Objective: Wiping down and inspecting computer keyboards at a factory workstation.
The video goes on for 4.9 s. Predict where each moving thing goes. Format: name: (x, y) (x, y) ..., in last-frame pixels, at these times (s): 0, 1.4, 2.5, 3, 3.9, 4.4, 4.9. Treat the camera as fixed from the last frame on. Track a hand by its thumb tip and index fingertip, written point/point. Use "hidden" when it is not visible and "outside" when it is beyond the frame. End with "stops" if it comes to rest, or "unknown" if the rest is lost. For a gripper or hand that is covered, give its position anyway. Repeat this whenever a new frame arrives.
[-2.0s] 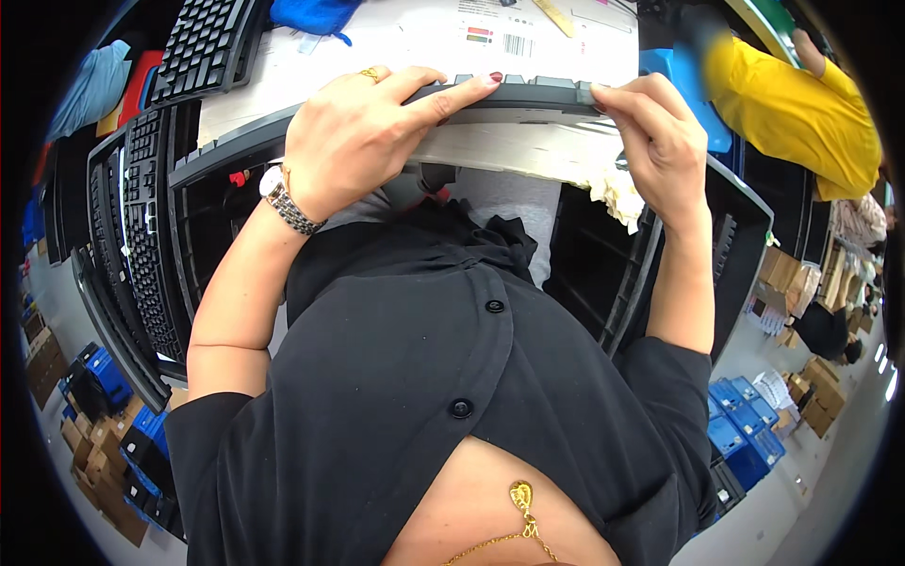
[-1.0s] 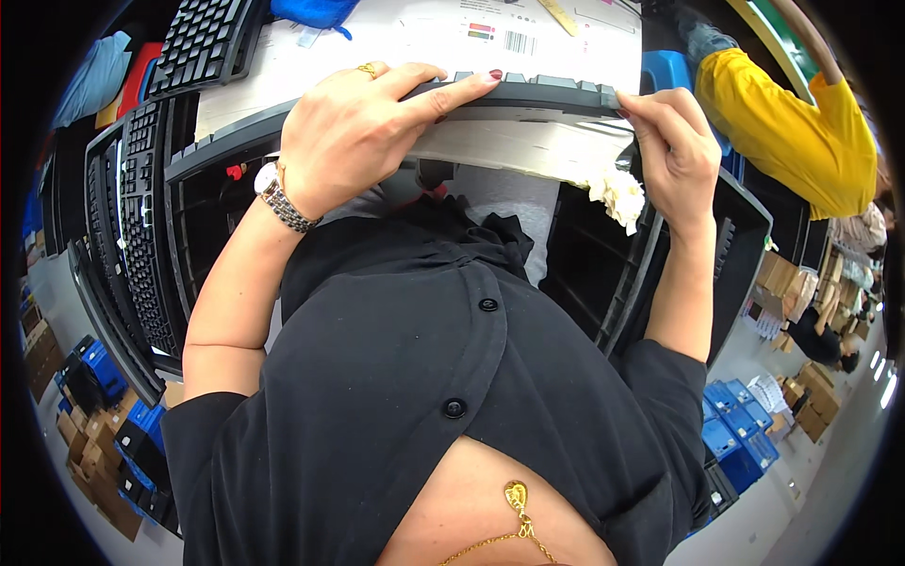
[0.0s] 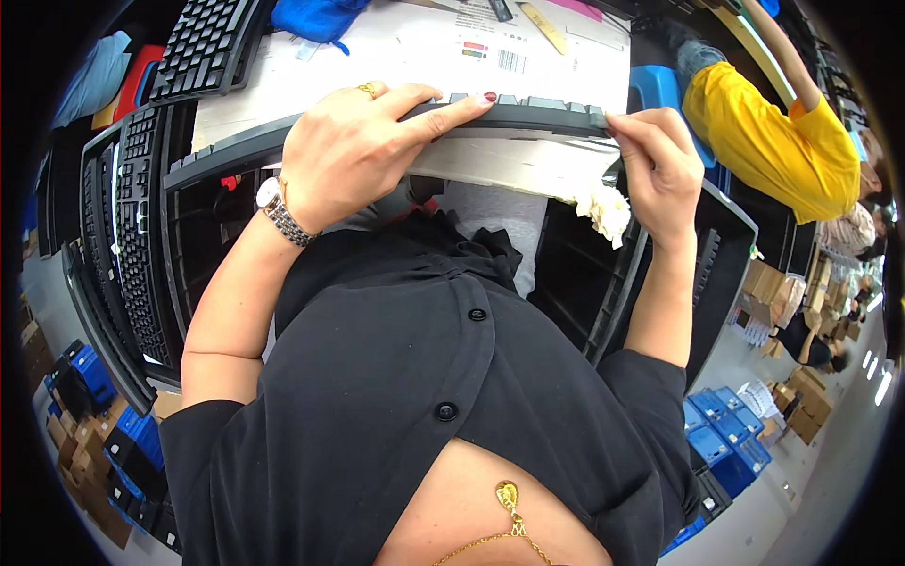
black keyboard: (396, 123) (395, 125) (375, 127) (371, 135) (373, 119) stops
small green eraser block: (597, 119) (598, 121) (595, 68) (490, 39) stops
small grey wiping pad: hidden hidden outside outside (546, 107) (513, 112) (593, 122)
left hand: (418, 119)/(482, 95) (418, 122)/(480, 96) (424, 135)/(485, 112) (430, 135)/(490, 113) (434, 124)/(485, 98) (432, 123)/(484, 100) (421, 120)/(487, 96)
right hand: (614, 131)/(603, 116) (621, 134)/(609, 118) (610, 77)/(605, 72) outside (554, 114)/(572, 106) (531, 109)/(549, 99) (575, 111)/(596, 111)

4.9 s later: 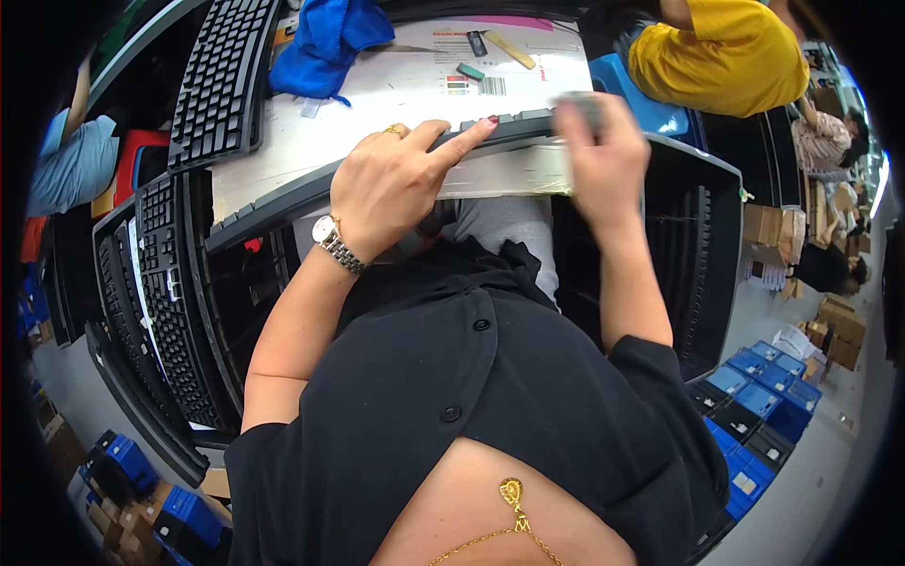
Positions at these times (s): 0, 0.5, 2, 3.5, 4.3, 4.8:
black keyboard: (400, 157) (403, 152) (398, 161) (377, 158) (432, 128) (434, 125)
small grey wiping pad: (577, 115) (603, 120) (608, 121) (469, 20) stops
left hand: (434, 150)/(485, 119) (435, 150)/(483, 119) (441, 152)/(463, 89) (230, 239)/(199, 222) (261, 189)/(280, 171) (271, 189)/(271, 172)
right hand: (557, 114)/(573, 110) (607, 110)/(600, 116) (604, 113)/(622, 119) (609, 81)/(559, 63) (622, 46)/(588, 64) (628, 54)/(590, 68)

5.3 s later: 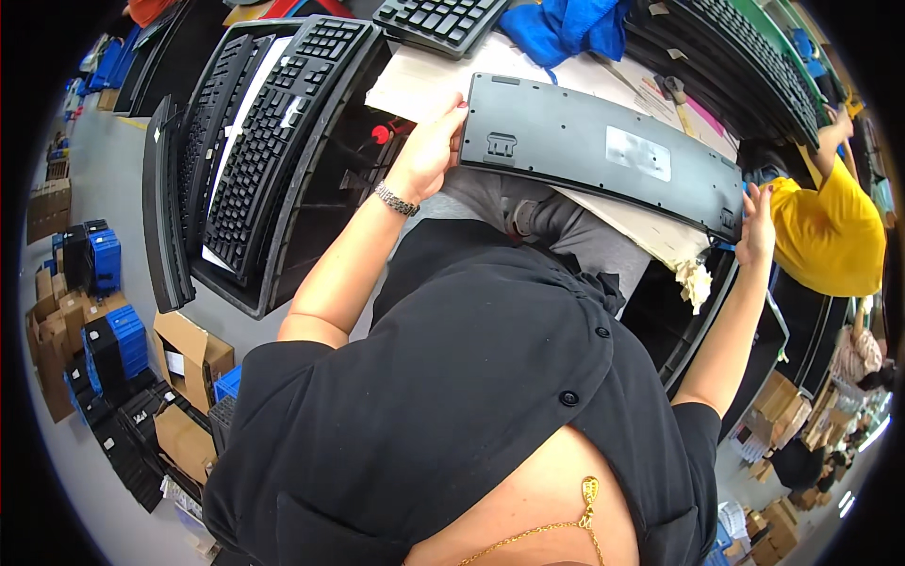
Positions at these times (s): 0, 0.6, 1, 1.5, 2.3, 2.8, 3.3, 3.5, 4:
black keyboard: (618, 147) (627, 148) (631, 149) (621, 153) (617, 174) (615, 152) (629, 155) stops
left hand: (459, 111)/(464, 96) (470, 109)/(484, 88) (470, 112)/(484, 87) (467, 118)/(471, 90) (471, 113)/(485, 115) (447, 98)/(439, 96) (486, 94)/(478, 63) (508, 91)/(497, 58) (632, 178)/(636, 107)
right hand: (769, 189)/(743, 182) (778, 213)/(759, 191) (780, 223)/(767, 195) (769, 204)/(757, 189) (762, 177)/(741, 191) (748, 156)/(733, 186) (742, 156)/(732, 181) (733, 155)/(727, 182) (736, 157)/(730, 175)

